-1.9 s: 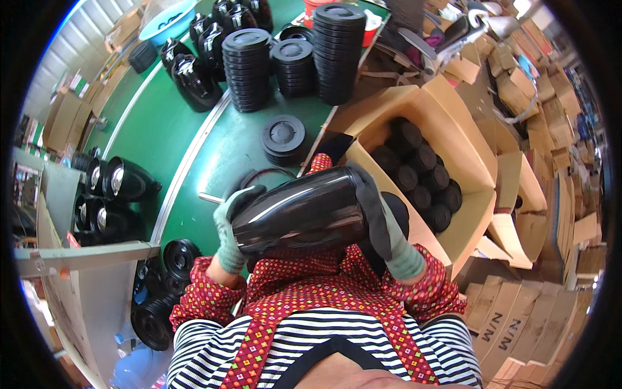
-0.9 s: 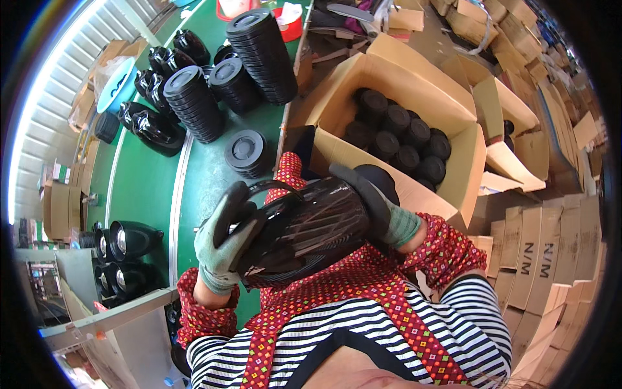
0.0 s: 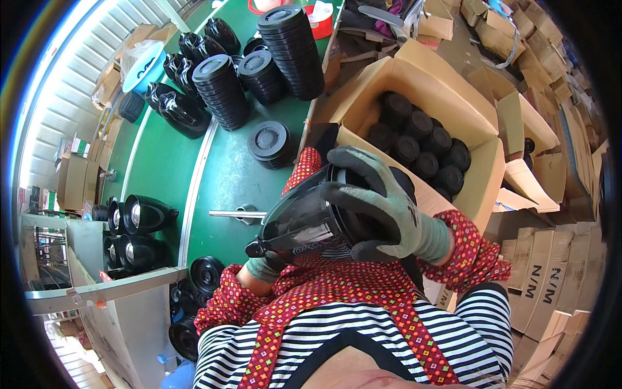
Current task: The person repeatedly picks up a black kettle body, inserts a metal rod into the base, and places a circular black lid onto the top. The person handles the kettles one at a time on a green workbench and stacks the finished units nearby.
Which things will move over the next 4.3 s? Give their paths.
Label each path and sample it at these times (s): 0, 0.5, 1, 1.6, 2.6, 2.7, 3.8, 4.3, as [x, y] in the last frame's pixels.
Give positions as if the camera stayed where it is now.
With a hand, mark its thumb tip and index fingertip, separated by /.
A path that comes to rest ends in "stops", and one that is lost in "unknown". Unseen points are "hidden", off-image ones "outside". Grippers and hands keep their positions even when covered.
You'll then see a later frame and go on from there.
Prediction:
glossy black kettle body: [306, 216] [364, 202] [347, 229] [361, 217] [341, 218] stops
round black lid: [358, 206] [374, 151] [343, 194] [357, 193] [332, 189] stops
metal T-handle socket wrench: [246, 214] [246, 214] [247, 214] [333, 132] [336, 186] [328, 186] [343, 160] [348, 158]
left hand: [318, 217]/[326, 196] [326, 248]/[322, 214] [229, 230]/[234, 205] [333, 187]/[342, 150] [349, 199]/[356, 195] [334, 197]/[344, 199] [326, 180]/[332, 150] [328, 201]/[339, 184]
right hand: [350, 258]/[329, 190] [375, 148]/[354, 144] [339, 172]/[328, 171] [331, 157]/[326, 156] [338, 173]/[328, 165] [337, 173]/[327, 167] [370, 183]/[351, 157] [298, 159]/[286, 168]

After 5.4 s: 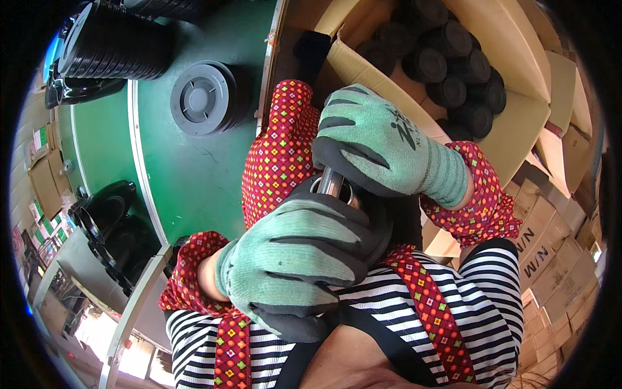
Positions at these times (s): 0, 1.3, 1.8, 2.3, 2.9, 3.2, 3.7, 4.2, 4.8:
metal T-handle socket wrench: [332, 188] [314, 182] [327, 194] [323, 186] [336, 189] [336, 196] [359, 214] [341, 210] [336, 201]
left hand: [317, 341]/[334, 295] [291, 208]/[285, 163] [287, 196]/[303, 157] [302, 168]/[310, 143] [318, 173]/[331, 142] [323, 173]/[335, 129] [330, 220]/[343, 198] [428, 227]/[437, 196] [430, 272]/[440, 254]
right hand: [331, 165]/[323, 154] [320, 208]/[310, 152] [330, 225]/[355, 167] [340, 199]/[347, 143] [325, 209]/[372, 168] [338, 198]/[373, 153] [300, 116]/[270, 121] [296, 190]/[273, 184] [326, 187]/[301, 165]

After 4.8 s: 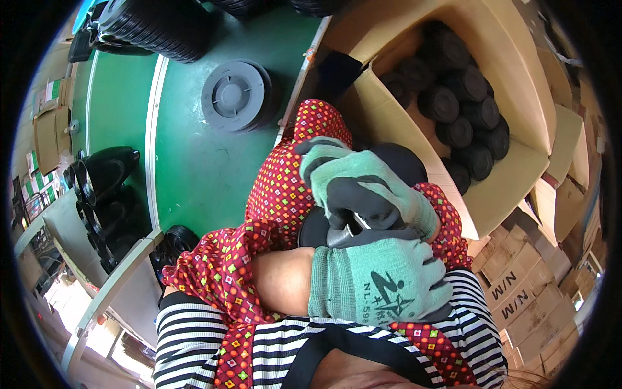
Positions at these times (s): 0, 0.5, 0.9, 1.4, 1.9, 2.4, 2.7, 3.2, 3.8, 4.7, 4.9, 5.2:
glossy black kettle body: hidden [345, 272] [336, 261] [234, 221] [108, 81] [103, 48] stops
round black lid: [314, 230] [359, 233] [353, 222] [235, 143] hidden hidden hidden hidden hidden hidden hidden hidden
metal T-handle socket wrench: [350, 228] [239, 254] [205, 194] [189, 213] stops
glossy black kettle body: [110, 168] [110, 168] [110, 168] [110, 168] [110, 168] [110, 168] [105, 165] [110, 189] [269, 220] [221, 222] [231, 247] [266, 245]
round black lid: [233, 94] [233, 94] [233, 94] [233, 94] [233, 94] [233, 94] [233, 94] [233, 94] [233, 94] [233, 219] [270, 273] [334, 293]
left hand: [416, 301]/[429, 286] [324, 198]/[359, 159] [236, 178]/[231, 161] [258, 264]/[222, 212] [106, 84]/[113, 81] [118, 55]/[103, 71] [121, 149]/[96, 155] [146, 214]/[124, 209] [247, 244]/[193, 178] [225, 201]/[238, 174] [230, 220]/[256, 188] [255, 213]/[272, 176]
right hand: [335, 210]/[318, 186] [412, 194]/[371, 160] [359, 260]/[363, 203] [315, 138]/[271, 111] [272, 187]/[258, 163] [277, 184]/[261, 167] [270, 181]/[259, 168] [166, 190]/[165, 114] [328, 221]/[309, 190] [243, 254]/[220, 157] [276, 311]/[265, 218] [328, 326]/[336, 242]

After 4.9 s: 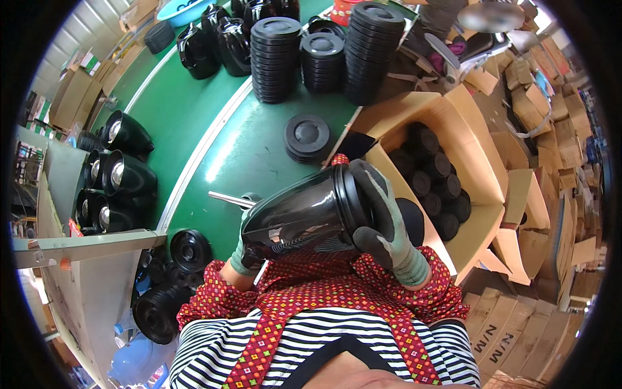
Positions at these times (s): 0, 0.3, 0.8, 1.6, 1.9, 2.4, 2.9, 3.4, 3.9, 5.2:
metal T-handle socket wrench: [243, 201] [243, 201] [243, 201] [243, 201] [243, 201] [243, 201] [243, 201] [243, 201] [255, 205] [390, 199]
glossy black kettle body: [296, 216] [318, 223] [337, 214] [336, 239] [343, 237] [346, 244] [346, 241] [359, 218] [388, 238] hidden
round black lid: [352, 204] [392, 220] [417, 213] [416, 257] [416, 249] [422, 257] [411, 252] [432, 227] [408, 198] [381, 205]
left hand: [284, 210]/[310, 193] [297, 219]/[310, 199] [311, 224]/[301, 189] [302, 234]/[303, 206] [308, 236]/[301, 194] [305, 233]/[312, 205] [322, 244]/[333, 210] [316, 198]/[310, 164] [259, 218]/[259, 174] [426, 237]/[428, 219]
right hand: [351, 239]/[355, 169] [389, 252]/[391, 185] [410, 216]/[408, 168] [421, 252]/[411, 199] [410, 235]/[400, 195] [405, 264]/[414, 207] [407, 278]/[415, 204] [426, 235]/[429, 186] [398, 199]/[383, 192] [385, 197]/[372, 195]

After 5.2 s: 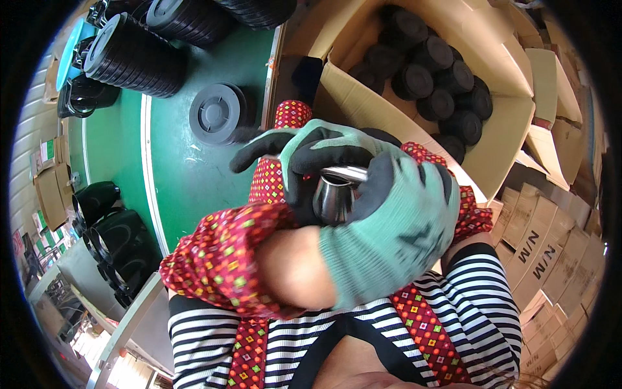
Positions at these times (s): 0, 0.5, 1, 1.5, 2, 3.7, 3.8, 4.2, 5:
metal T-handle socket wrench: [336, 187] [345, 201] [353, 191] [346, 183] [348, 174] [214, 198] stops
glossy black kettle body: hidden hidden [362, 264] [362, 264] [362, 264] [107, 92] [112, 83] [116, 75] [116, 75]
glossy black kettle body: [95, 199] [95, 199] [95, 199] [95, 199] [95, 199] [95, 199] [95, 199] [85, 179] [158, 237]
left hand: [419, 213]/[422, 180] [425, 240]/[432, 204] [281, 311]/[315, 284] [335, 230]/[319, 158] [330, 179]/[328, 152] [121, 96]/[119, 98] [124, 92]/[118, 97] [94, 157]/[85, 173] [191, 265]/[157, 258]
right hand: [342, 163]/[324, 164] [330, 200]/[300, 205] [367, 216]/[357, 165] [356, 211]/[350, 161] [349, 200]/[375, 158] [255, 176]/[240, 159] [257, 174]/[243, 157] [254, 173]/[242, 159] [184, 202]/[189, 164]

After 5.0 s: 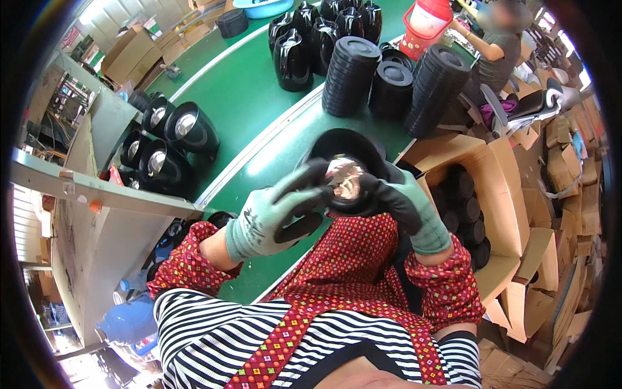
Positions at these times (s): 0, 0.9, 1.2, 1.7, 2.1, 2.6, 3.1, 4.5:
glossy black kettle body: [343, 175] [297, 219] [317, 220] [354, 232] [371, 238] [383, 255] [394, 245] [420, 262]
round black lid: hidden [362, 153] [378, 185] [411, 234] [415, 249] [423, 264] [439, 264] [446, 225]
left hand: [307, 218]/[312, 186] [271, 210]/[296, 198] [301, 210]/[324, 202] [346, 222]/[358, 208] [347, 223]/[346, 193] [357, 232]/[361, 200] [357, 230]/[362, 200] [318, 234]/[327, 195]
right hand: [366, 176]/[356, 163] [349, 167]/[357, 134] [370, 205]/[384, 155] [408, 265]/[422, 208] [427, 235]/[412, 218] [451, 226]/[415, 216] [457, 260]/[445, 218] [443, 235]/[431, 218]

